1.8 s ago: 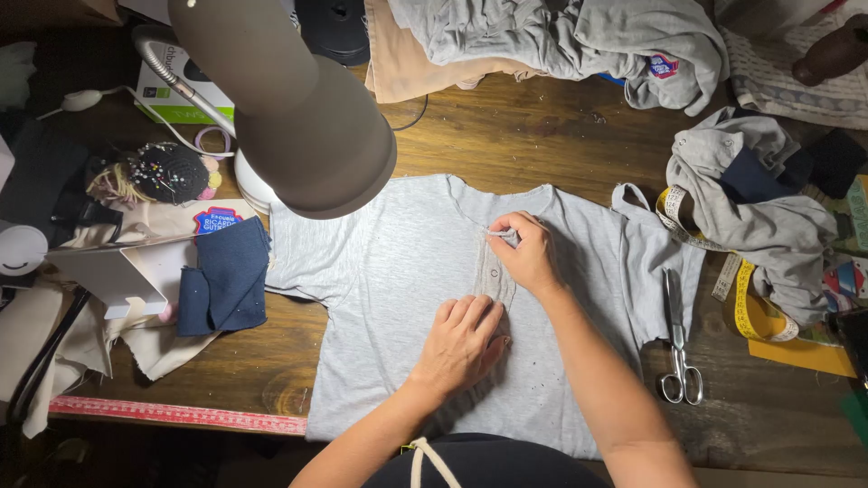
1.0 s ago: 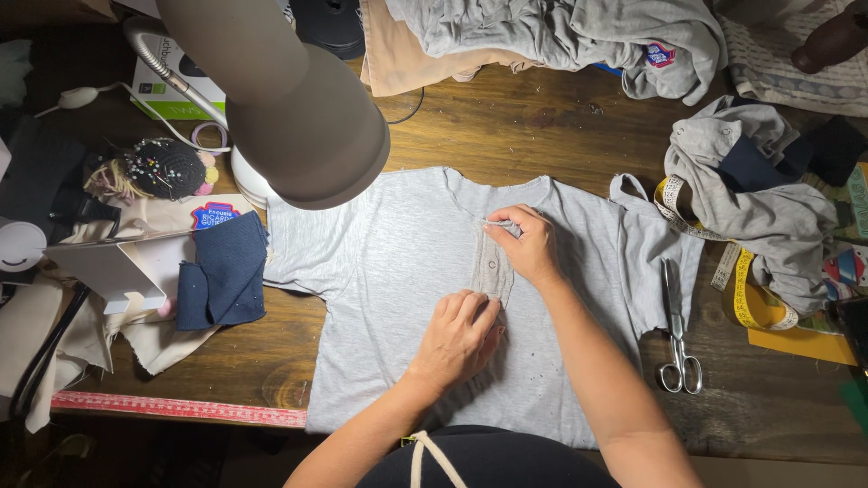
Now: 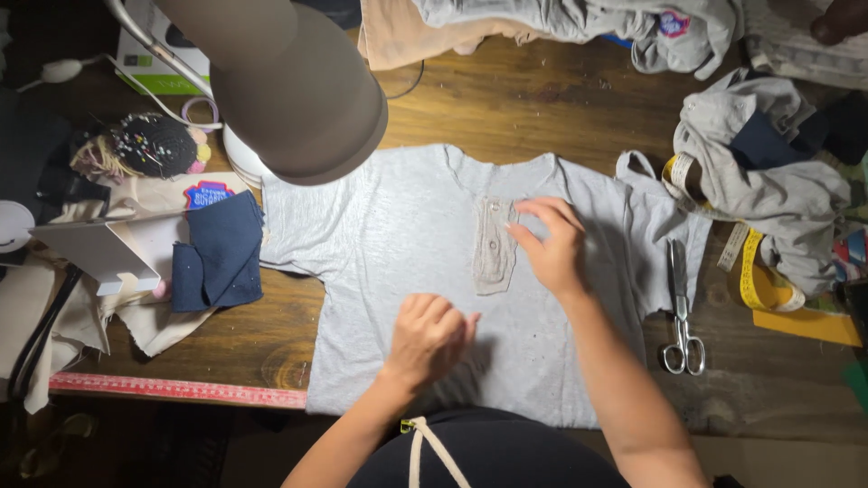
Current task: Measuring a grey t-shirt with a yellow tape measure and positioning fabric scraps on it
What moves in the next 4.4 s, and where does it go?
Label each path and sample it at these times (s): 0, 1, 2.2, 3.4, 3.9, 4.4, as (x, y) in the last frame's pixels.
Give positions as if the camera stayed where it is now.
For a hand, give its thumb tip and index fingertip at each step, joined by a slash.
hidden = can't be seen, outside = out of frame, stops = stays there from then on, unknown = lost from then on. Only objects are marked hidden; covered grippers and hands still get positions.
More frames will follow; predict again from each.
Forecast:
grey garment with pink and blue logo: (665, 24) (665, 24) (665, 24) (665, 24) outside outside
blue rectangular tin lid: (617, 41) hidden hidden hidden hidden (632, 27)
left hand: (473, 318)/(453, 329) (400, 465)/(392, 452) (452, 279)/(465, 272) (561, 263)/(526, 196) (540, 218)/(536, 186) (563, 253)/(537, 188)
right hand: (509, 223)/(517, 208) (497, 274)/(498, 275) (494, 282)/(488, 271) (636, 56)/outside outside (639, 16)/(642, 46)

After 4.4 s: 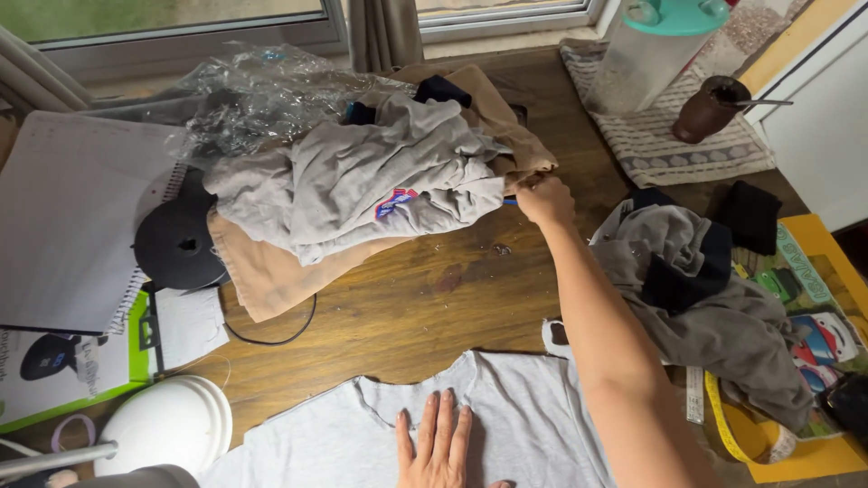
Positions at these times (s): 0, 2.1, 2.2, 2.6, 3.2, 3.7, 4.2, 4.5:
grey t-shirt: (454, 447) (454, 447) (454, 447) (454, 447) outside (445, 467) (440, 429) (443, 433)
blue rectangular tin lid: (510, 201) hidden outside outside outside outside outside outside
left hand: (516, 486)/(465, 409) outside outside outside outside outside outside outside

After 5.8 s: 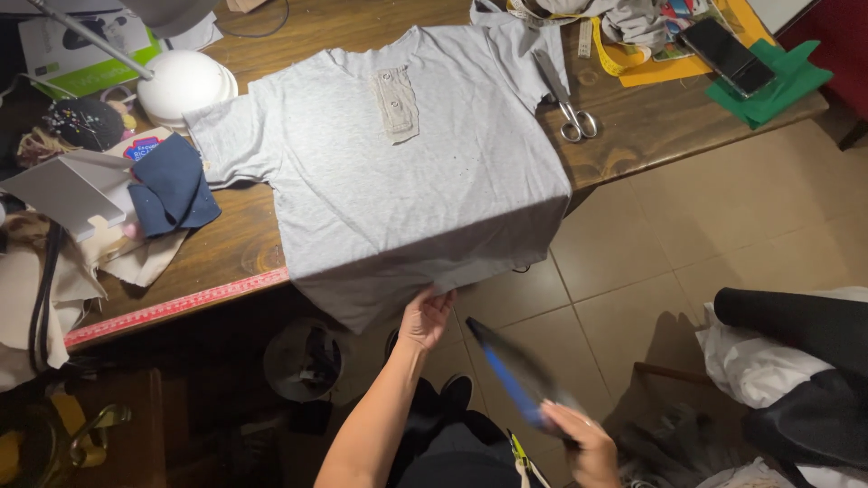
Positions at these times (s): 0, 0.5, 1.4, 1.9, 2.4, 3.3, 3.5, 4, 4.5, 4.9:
grey t-shirt: (411, 163) (414, 163) (404, 178) (410, 175) (385, 159) (405, 153) (405, 169) (397, 152) (386, 140) (382, 121)
blue rectangular tin lid: (519, 380) (524, 383) (507, 340) (507, 313) hidden hidden hidden hidden hidden hidden
silver scissors: (564, 102) (564, 102) (564, 102) (564, 102) (564, 102) (564, 102) (564, 102) (564, 102) (586, 102) (589, 77)
left hand: (433, 284)/(436, 284) (453, 290)/(460, 276) (446, 345)/(433, 354) (428, 369)/(421, 366) (411, 329)/(377, 305) (402, 345)/(406, 326) (358, 356)/(339, 358) (480, 232)/(492, 224) (344, 153)/(304, 123) (356, 112)/(311, 85)
right hand: (570, 442)/(550, 416) (567, 421)/(558, 408) (520, 351)/(501, 334) (477, 308)/(467, 316) (460, 253)/(446, 240) (484, 252)/(471, 244) (472, 262)/(456, 256) (516, 248)/(510, 256) (531, 86)/(541, 56) (470, 75)/(479, 38)

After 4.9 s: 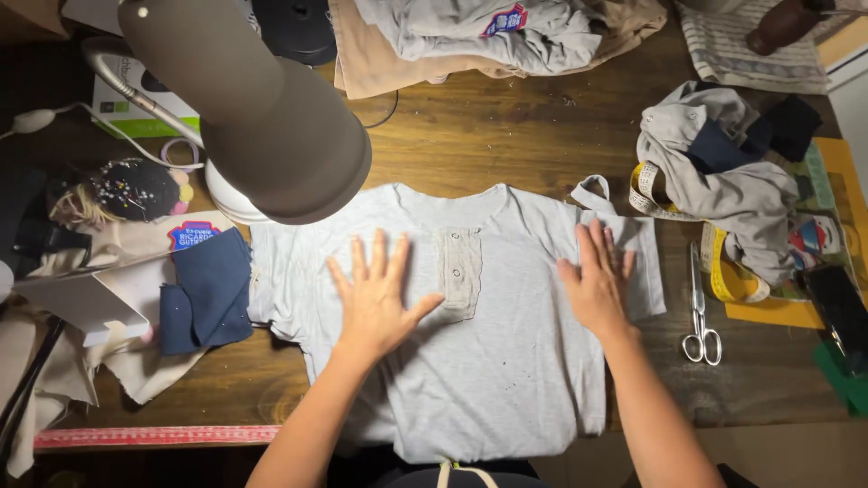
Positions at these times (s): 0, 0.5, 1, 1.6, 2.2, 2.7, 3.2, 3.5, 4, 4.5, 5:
grey button placket scrap: (460, 274) (460, 274) (484, 257) (474, 240) stops
left hand: (441, 299)/(400, 239) (503, 323)/(476, 257) (490, 298)/(481, 292) (422, 216)/(404, 187) (419, 220)/(403, 188) (418, 222)/(400, 189) (422, 217)/(407, 178) (441, 220)/(430, 196) (500, 258)/(489, 221) (499, 227)/(480, 222) (493, 221)/(487, 196)
right hand: (571, 261)/(594, 226) (545, 245)/(552, 228) (501, 223)/(497, 211) (429, 195)/(425, 188) (416, 185)/(414, 170) (407, 175)/(400, 169) (418, 172)/(413, 165) (491, 183)/(486, 174) (521, 185)/(517, 170) (520, 204)/(521, 197) (518, 190)/(514, 179)

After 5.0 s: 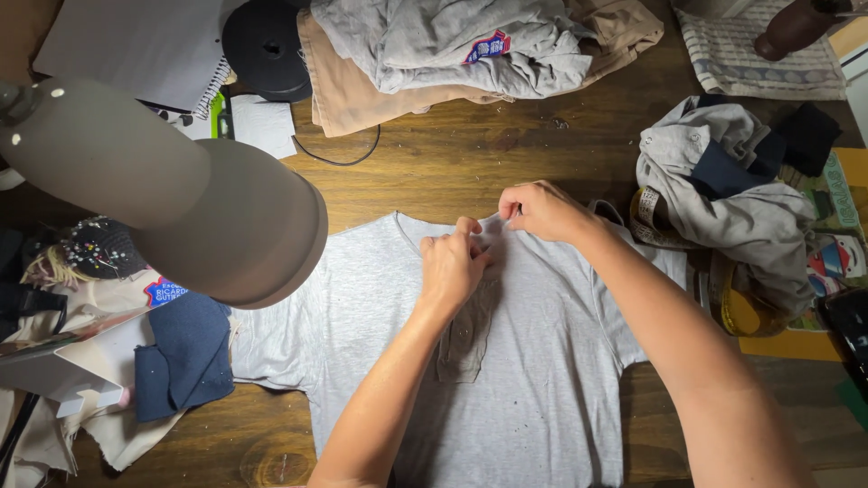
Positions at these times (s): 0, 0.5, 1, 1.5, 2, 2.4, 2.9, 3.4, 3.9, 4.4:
left hand: (484, 261)/(476, 235) (551, 322)/(527, 264) (547, 322)/(525, 265) (549, 322)/(527, 267) (546, 323)/(526, 267) (547, 322)/(527, 267) (549, 324)/(528, 267) (513, 287)/(502, 247) (543, 322)/(521, 267) (541, 320)/(521, 264)
right hand: (510, 227)/(504, 215) (505, 237)/(505, 238) (501, 229)/(504, 228) (500, 221)/(502, 225) (476, 258)/(481, 257) (479, 246)/(485, 245) (595, 234)/(592, 231) unknown

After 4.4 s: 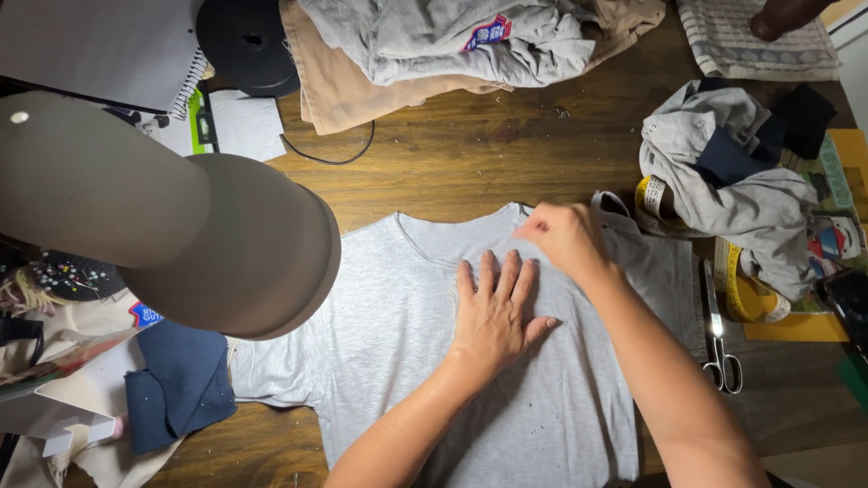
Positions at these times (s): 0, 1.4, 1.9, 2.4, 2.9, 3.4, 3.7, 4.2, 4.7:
small seam ripper: hidden hidden hidden (553, 204) (557, 212) (556, 209) (556, 230) hidden hidden
left hand: (555, 320)/(530, 262) (556, 321)/(529, 262) (557, 321)/(530, 263) (518, 235)/(507, 227) (535, 207)/(522, 201) (485, 199)/(468, 183) (411, 257)/(393, 219) (431, 255)/(441, 242) (423, 262)/(431, 262)
right hand: (522, 221)/(530, 224) (535, 208)/(534, 209) (554, 163)/(555, 158) (536, 207)/(532, 198) (538, 212)/(538, 204) (537, 208)/(542, 201) (538, 220)/(539, 222) (582, 317)/(582, 302) (583, 317)/(581, 301)

